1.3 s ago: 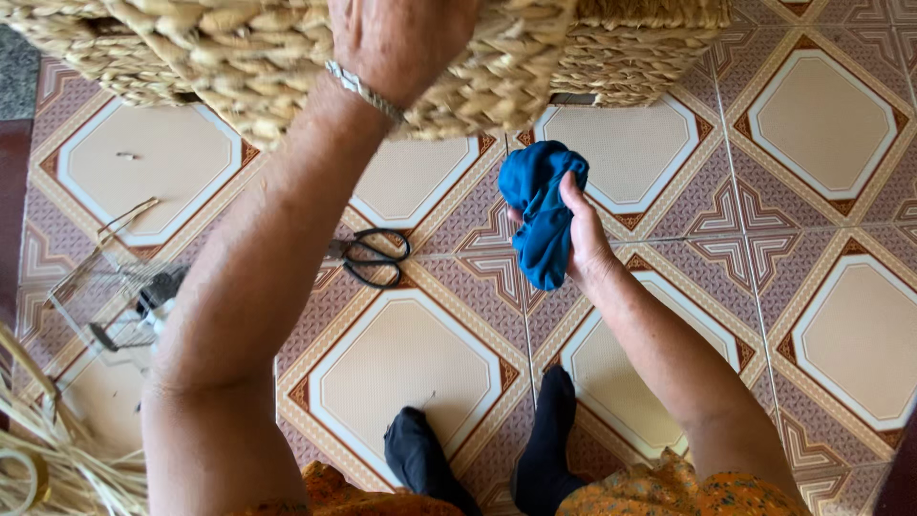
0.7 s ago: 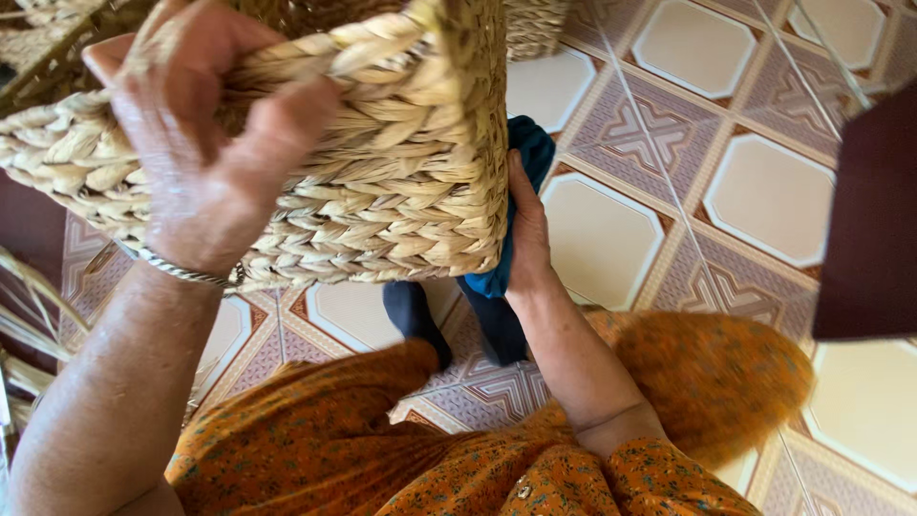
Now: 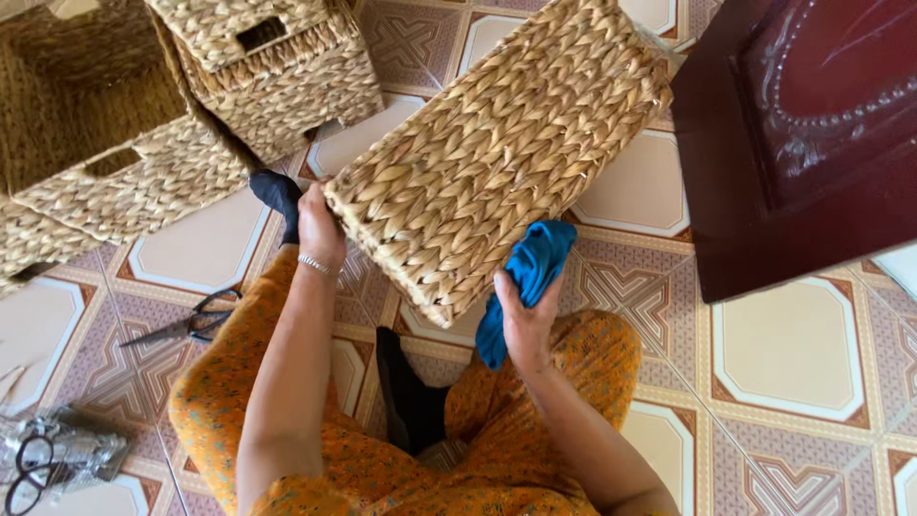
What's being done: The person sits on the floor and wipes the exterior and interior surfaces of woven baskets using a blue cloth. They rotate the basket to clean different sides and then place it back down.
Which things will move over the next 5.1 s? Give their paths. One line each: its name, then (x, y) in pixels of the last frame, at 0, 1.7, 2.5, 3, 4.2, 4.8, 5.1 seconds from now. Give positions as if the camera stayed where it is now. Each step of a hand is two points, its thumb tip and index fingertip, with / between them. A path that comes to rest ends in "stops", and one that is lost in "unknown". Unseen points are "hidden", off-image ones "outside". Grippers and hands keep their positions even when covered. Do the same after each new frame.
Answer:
rectangular woven basket: (494, 155) (495, 152) (498, 138) (496, 113) (495, 143) stops
blue cloth: (527, 280) (550, 67) (567, 99) (375, 191) (645, 75) (542, 101) (669, 63)
left hand: (323, 175)/(343, 169) (349, 130)/(347, 148) (355, 114)/(355, 136) (330, 92)/(334, 118) (350, 107)/(356, 128) (354, 111)/(360, 140) (358, 123)/(360, 152)
right hand: (506, 273)/(545, 242) (581, 87)/(589, 90) (557, 131)/(583, 100) (368, 245)/(371, 196) (624, 101)/(655, 63) (559, 116)/(568, 106) (617, 66)/(639, 53)

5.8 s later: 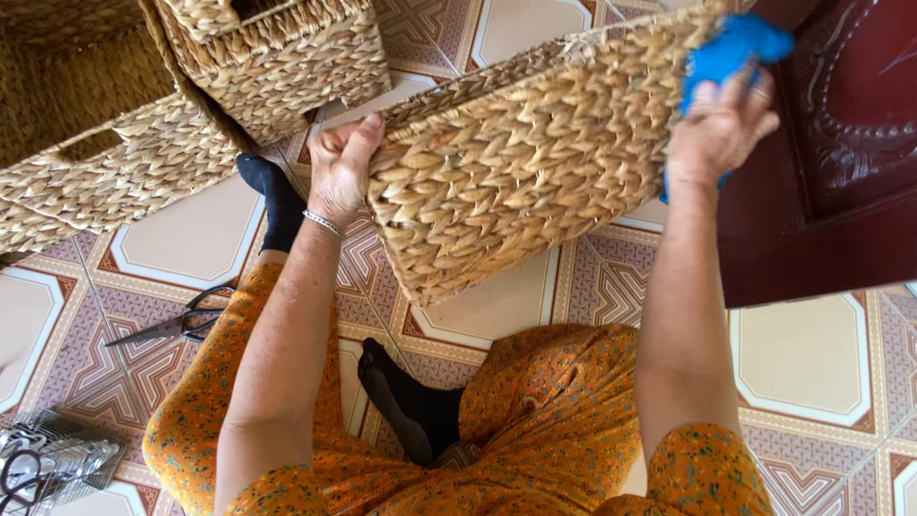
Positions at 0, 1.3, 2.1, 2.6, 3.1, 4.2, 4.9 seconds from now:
rectangular woven basket: (530, 151) (529, 141) (552, 104) (504, 171) (489, 153) (444, 145) (437, 144)
blue cloth: (728, 64) (709, 153) (594, 238) (647, 177) (667, 141) (372, 200) (324, 249)
left hand: (371, 116)/(371, 157) (463, 93)/(425, 105) (329, 61)/(350, 43) (457, 64)/(436, 108) (453, 159)/(435, 192) (319, 81)/(324, 112) (306, 75)/(291, 138)
right hand: (690, 84)/(736, 57) (743, 133)/(729, 122) (586, 277)/(629, 249) (629, 213)/(662, 169) (648, 146)/(689, 122) (391, 238)/(390, 184) (358, 284)/(339, 261)

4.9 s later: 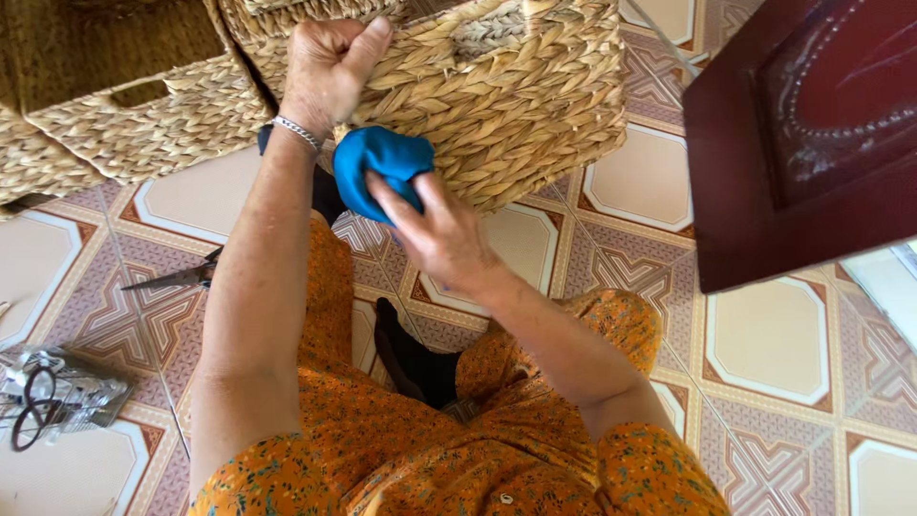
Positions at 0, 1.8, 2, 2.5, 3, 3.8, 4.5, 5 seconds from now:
rectangular woven basket: (480, 93) hidden (433, 118) (403, 118) (429, 76) (468, 54) (486, 77) (497, 91)
blue cloth: (380, 169) (519, 111) (606, 121) (420, 87) (570, 70) (600, 51) (633, 63) (514, 183)
right hand: (401, 208)/(395, 176) (516, 126)/(545, 94) (585, 117)/(638, 93) (444, 146)/(437, 76) (550, 77)/(585, 47) (579, 62)/(622, 30) (616, 75)/(659, 46) (523, 200)/(528, 185)

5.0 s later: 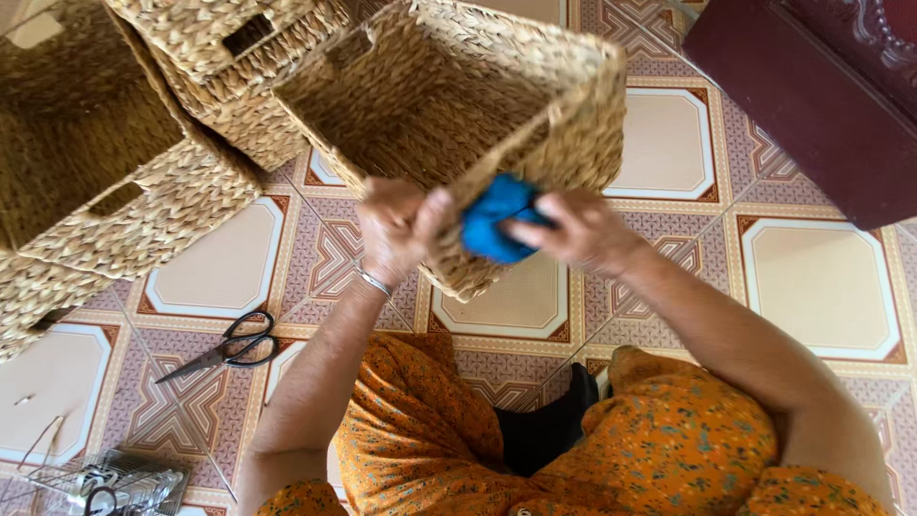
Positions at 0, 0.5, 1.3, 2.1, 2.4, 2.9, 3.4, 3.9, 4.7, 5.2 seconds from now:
rectangular woven basket: (458, 129) (454, 165) (493, 157) (501, 160) (509, 146) (501, 144) (505, 146) (504, 149) (551, 144) (510, 154)
blue cloth: (502, 218) (641, 181) (594, 200) (683, 142) (481, 230) (690, 131) (468, 225) (612, 178) (516, 116) (649, 55)
left hand: (438, 191)/(421, 225) (492, 318)/(462, 324) (408, 249)/(430, 241) (476, 282)/(472, 262) (446, 257)/(444, 239) (455, 248)/(439, 254) (452, 252)/(439, 249) (466, 243)/(445, 255) (387, 111)/(373, 161) (388, 113)/(374, 161)
right hand: (517, 231)/(516, 221) (645, 200)/(659, 171) (580, 211)/(589, 157) (667, 143)/(694, 114) (489, 248)/(487, 219) (675, 140)/(702, 108) (475, 251)/(471, 220) (616, 177)/(630, 156) (509, 158)/(502, 127) (642, 72)/(662, 19)

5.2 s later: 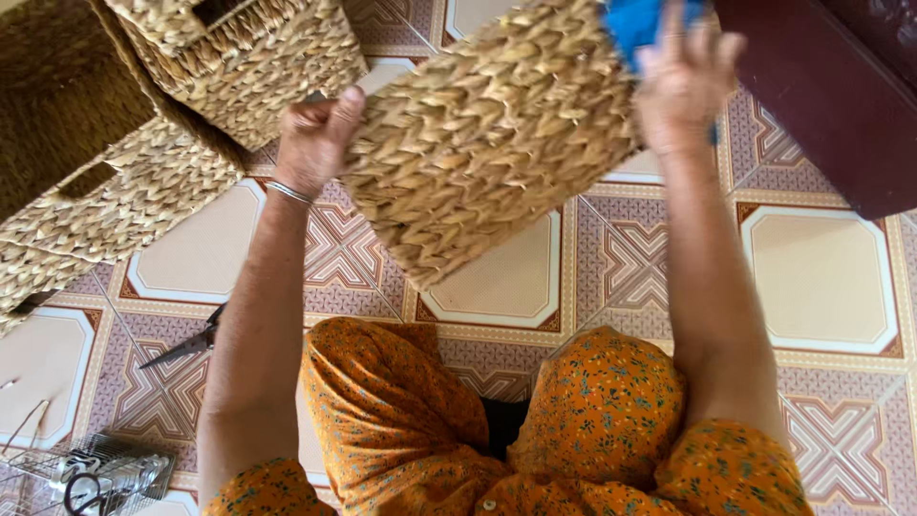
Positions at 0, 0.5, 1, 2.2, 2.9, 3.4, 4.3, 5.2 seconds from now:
rectangular woven basket: (494, 136) (522, 94) (508, 115) (526, 97) (523, 95) (495, 101) (508, 105) (520, 121)
blue cloth: (645, 29) (370, 219) (672, 22) (384, 162) (407, 157) (658, 17) (691, 22) (696, 9)
left hand: (362, 89)/(349, 142) (347, 71)/(346, 87) (368, 72)/(356, 92) (343, 69)/(338, 95) (352, 73)/(346, 89) (353, 54)/(346, 77) (344, 71)/(353, 98) (379, 97)/(371, 125)
right hand: (637, 48)/outside (403, 254)/(370, 237) (665, 43)/outside (409, 198)/(386, 174) (434, 184)/(415, 152) (654, 33)/outside (668, 30)/outside (668, 23)/outside

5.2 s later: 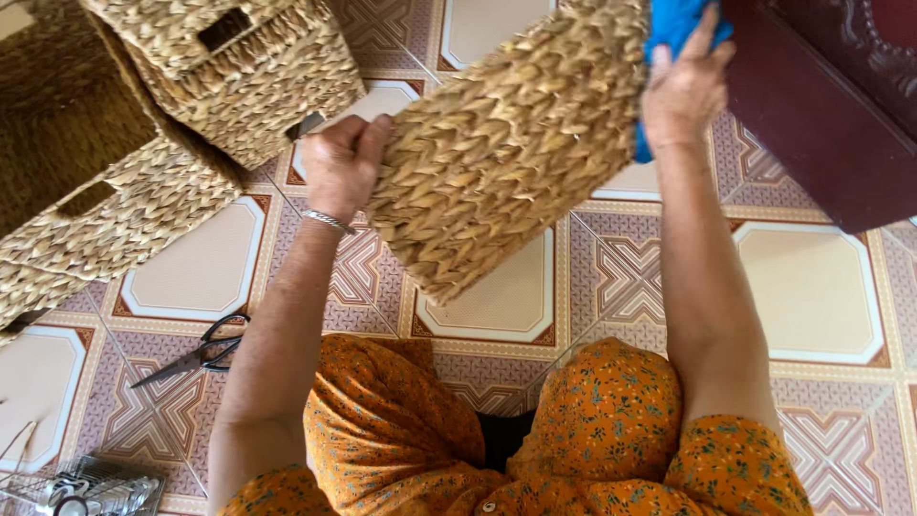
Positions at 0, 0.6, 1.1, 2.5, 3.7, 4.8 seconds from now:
rectangular woven basket: (516, 143) (485, 120) (522, 151) (506, 115) (498, 158) (496, 96)
blue cloth: (679, 40) (551, 101) (701, 124) (496, 204) (660, 37) (437, 144)
left hand: (382, 121)/(373, 147) (344, 96)/(336, 130) (360, 122)/(348, 156) (383, 31)/(389, 36) (382, 90)/(395, 97) (335, 4)/(340, 46)
right hand: (653, 52)/(708, 2) (554, 128)/(564, 99) (742, 90)/(742, 81) (478, 277)/(489, 234) (670, 27)/outside (439, 198)/(453, 169)

